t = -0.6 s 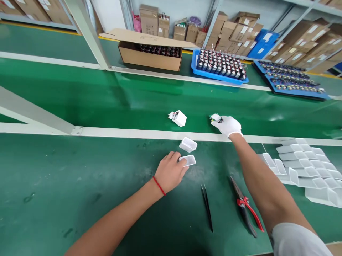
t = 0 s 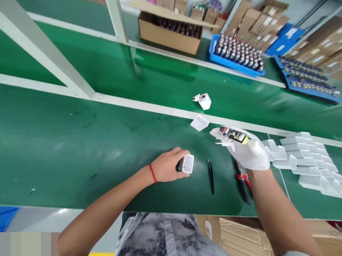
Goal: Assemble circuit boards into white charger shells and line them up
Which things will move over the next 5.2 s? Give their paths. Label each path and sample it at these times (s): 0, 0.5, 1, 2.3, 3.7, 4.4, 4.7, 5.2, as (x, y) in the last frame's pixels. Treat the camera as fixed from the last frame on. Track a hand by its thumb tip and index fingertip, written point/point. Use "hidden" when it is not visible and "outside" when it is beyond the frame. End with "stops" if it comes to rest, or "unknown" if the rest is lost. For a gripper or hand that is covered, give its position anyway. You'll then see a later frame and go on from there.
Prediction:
white charger shell: (186, 164) (179, 164) (173, 162) (176, 162) (182, 162) (179, 152) (179, 150) (175, 150)
circuit board with plug cap: (233, 136) (190, 162) (191, 159) (179, 160) (180, 160) (177, 152) (178, 151) (174, 151)
left hand: (184, 174)/(190, 157) (181, 177)/(185, 153) (177, 187)/(181, 155) (181, 175)/(183, 158) (184, 161)/(181, 154) (184, 162)/(180, 154) (181, 165)/(178, 156) (181, 165)/(177, 158)
right hand: (246, 143)/(225, 129) (197, 171)/(192, 152) (199, 171)/(196, 148) (189, 166)/(188, 162) (177, 173)/(180, 158) (184, 158)/(181, 150) (185, 157)/(182, 150) (183, 154)/(179, 150)

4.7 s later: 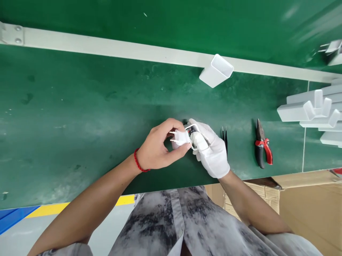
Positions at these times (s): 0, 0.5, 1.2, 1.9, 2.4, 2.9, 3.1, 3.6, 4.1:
white charger shell: (192, 137) (182, 142) (184, 146) hidden hidden outside (246, 4) hidden hidden
circuit board with plug cap: (188, 137) (177, 142) hidden hidden hidden outside outside hidden hidden
white charger shell: (216, 71) (216, 71) (216, 71) (216, 71) (216, 71) (216, 71) (216, 71) (213, 78) (184, 130)
left hand: (189, 144)/(184, 134) (188, 145)/(182, 136) (188, 144)/(180, 135) (187, 144)/(181, 134) (183, 140)/(177, 107) (177, 132)/(180, 125) (177, 133)/(180, 126) (178, 131)/(180, 124) (181, 132)/(182, 121)
right hand: (194, 132)/(187, 121) (190, 128)/(183, 121) (196, 126)/(185, 122) (185, 150)/(186, 117) (191, 141)/(195, 112) (221, 31)/outside (227, 41)/(251, 12) (213, 87)/(210, 73) (194, 132)/(187, 112)

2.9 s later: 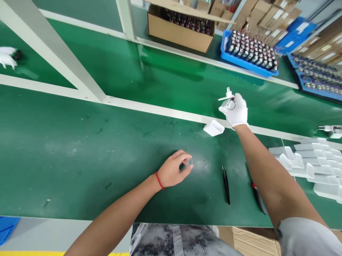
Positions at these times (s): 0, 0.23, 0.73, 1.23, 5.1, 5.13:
white charger shell: (229, 106) (226, 108) (281, 125) (281, 125) hidden hidden
circuit board with plug cap: (229, 101) (228, 102) (285, 121) (285, 121) hidden hidden
white charger shell: (214, 129) (214, 129) (214, 132) (197, 164) (202, 168) (201, 168)
left hand: (190, 165)/(192, 160) (190, 166)/(192, 161) (191, 165)/(193, 159) (194, 165)/(195, 158) (219, 181)/(217, 159) (211, 181)/(210, 154)
right hand: (217, 107)/(227, 95) (220, 112)/(232, 101) (214, 138)/(211, 129) (203, 166)/(201, 153) (197, 167)/(204, 145) (196, 168)/(203, 146)

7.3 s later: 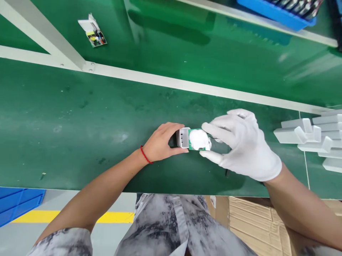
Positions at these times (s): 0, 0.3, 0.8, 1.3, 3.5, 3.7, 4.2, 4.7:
circuit board with plug cap: (199, 139) (184, 138) (180, 136) (181, 129) (174, 130) (180, 133) (186, 134) (183, 128)
right hand: (204, 144)/(206, 135) (195, 140)/(196, 134) (191, 141)/(196, 136) (192, 138)/(196, 137) (180, 146)/(178, 135) (188, 147)/(184, 117) (186, 151)/(208, 110) (187, 149)/(207, 108)

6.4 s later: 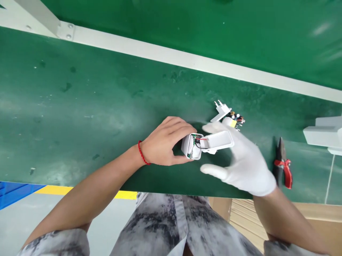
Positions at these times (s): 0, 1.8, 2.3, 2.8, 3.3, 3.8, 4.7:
right hand: (202, 162)/(208, 127) (202, 152)/(205, 145) unknown

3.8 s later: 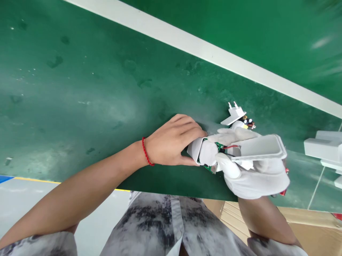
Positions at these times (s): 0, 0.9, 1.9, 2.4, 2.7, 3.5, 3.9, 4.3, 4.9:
white charger shell: (196, 151) (197, 151) (207, 155) (216, 153) (213, 152) (210, 149) stops
circuit board with plug cap: (210, 153) (207, 151) (214, 148) (211, 146) (207, 146) (203, 145) stops
left hand: (203, 162)/(205, 140) (204, 163)/(204, 140) (222, 165)/(228, 129) (225, 161)/(214, 135) (213, 159)/(213, 141) (203, 151)/(204, 144) (204, 151)/(204, 143) (201, 149)/(203, 144) (201, 148)/(202, 143)
right hand: (211, 155)/(224, 138) (205, 151)/(217, 148) (203, 162)/(212, 139) (202, 155)/(201, 133) (212, 142)/(197, 130) (212, 144)/(199, 130) (204, 143)/(197, 125) (205, 137)/(198, 124) (210, 139)/(200, 124)

